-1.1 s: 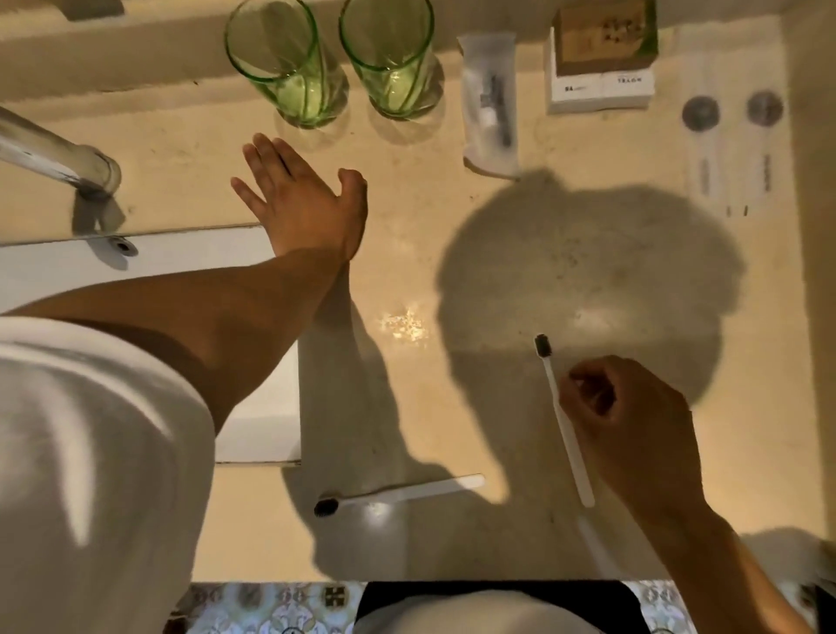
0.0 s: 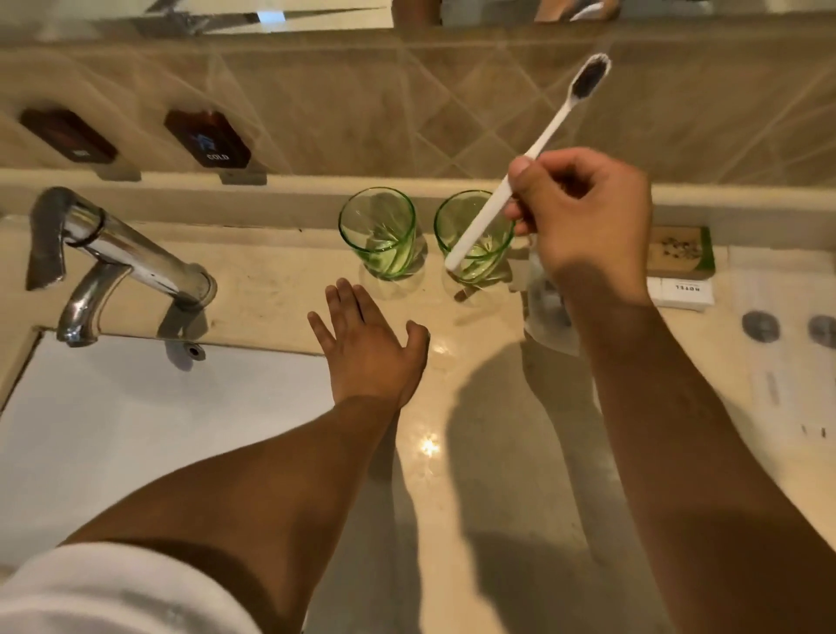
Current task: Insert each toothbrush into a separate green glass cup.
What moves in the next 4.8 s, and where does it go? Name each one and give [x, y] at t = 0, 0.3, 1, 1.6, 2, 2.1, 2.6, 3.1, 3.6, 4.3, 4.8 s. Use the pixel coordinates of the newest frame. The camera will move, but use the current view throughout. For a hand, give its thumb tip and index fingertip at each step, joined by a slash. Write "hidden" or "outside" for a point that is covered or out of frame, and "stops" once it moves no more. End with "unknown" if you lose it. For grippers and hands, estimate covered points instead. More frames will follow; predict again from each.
white toothbrush with black bristles: [529, 162] [531, 155] [508, 185] [514, 189] [514, 189] [512, 181] stops
white toothbrush with black bristles: outside outside outside outside outside outside outside outside [512, 398] [357, 178] [360, 112]
right hand: [520, 160]/[515, 173] [523, 153]/[528, 158] [511, 180]/[506, 198] [509, 187]/[511, 206] [515, 189]/[515, 212] [535, 201]/[529, 224] [406, 597]/[415, 596] outside [502, 370]/[494, 380] [373, 188]/[358, 203] [357, 112]/[355, 146]

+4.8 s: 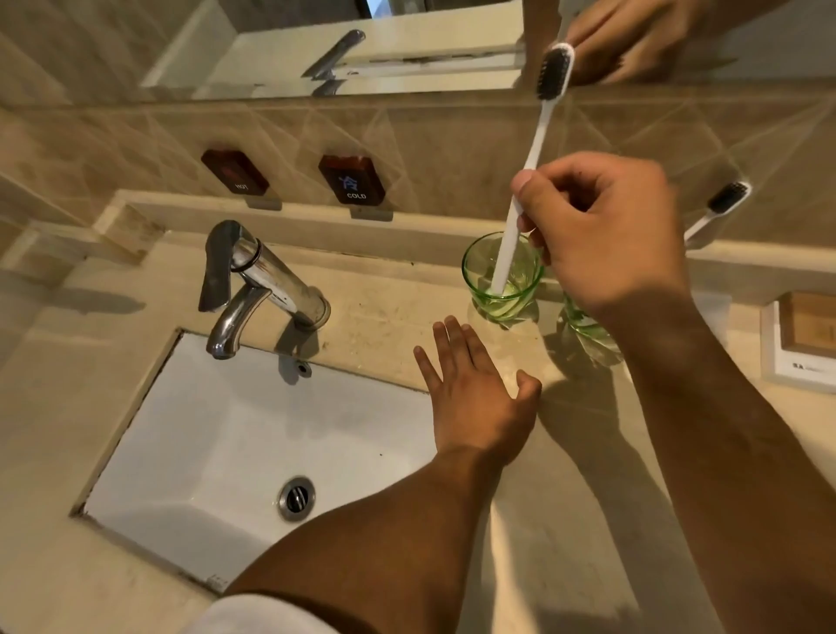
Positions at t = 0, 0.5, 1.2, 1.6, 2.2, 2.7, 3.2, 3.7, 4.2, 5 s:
white toothbrush with black bristles: [529, 170] [524, 225] [524, 231] [531, 231] [539, 234] [546, 237] stops
left hand: [520, 367]/[462, 319] [520, 365]/[462, 318] [521, 363]/[464, 318] [522, 364]/[463, 317] [521, 364]/[463, 317] [521, 363]/[463, 316] [521, 365]/[463, 317] [517, 368]/[460, 324] [519, 375]/[460, 332] outside
right hand: [524, 170]/[514, 201] [518, 226]/[516, 247] [515, 231]/[518, 248] [522, 232]/[527, 246] [531, 238]/[540, 261] [537, 239]/[547, 262] [536, 239]/[551, 270] [603, 313]/[596, 297] [724, 543]/[758, 492] outside

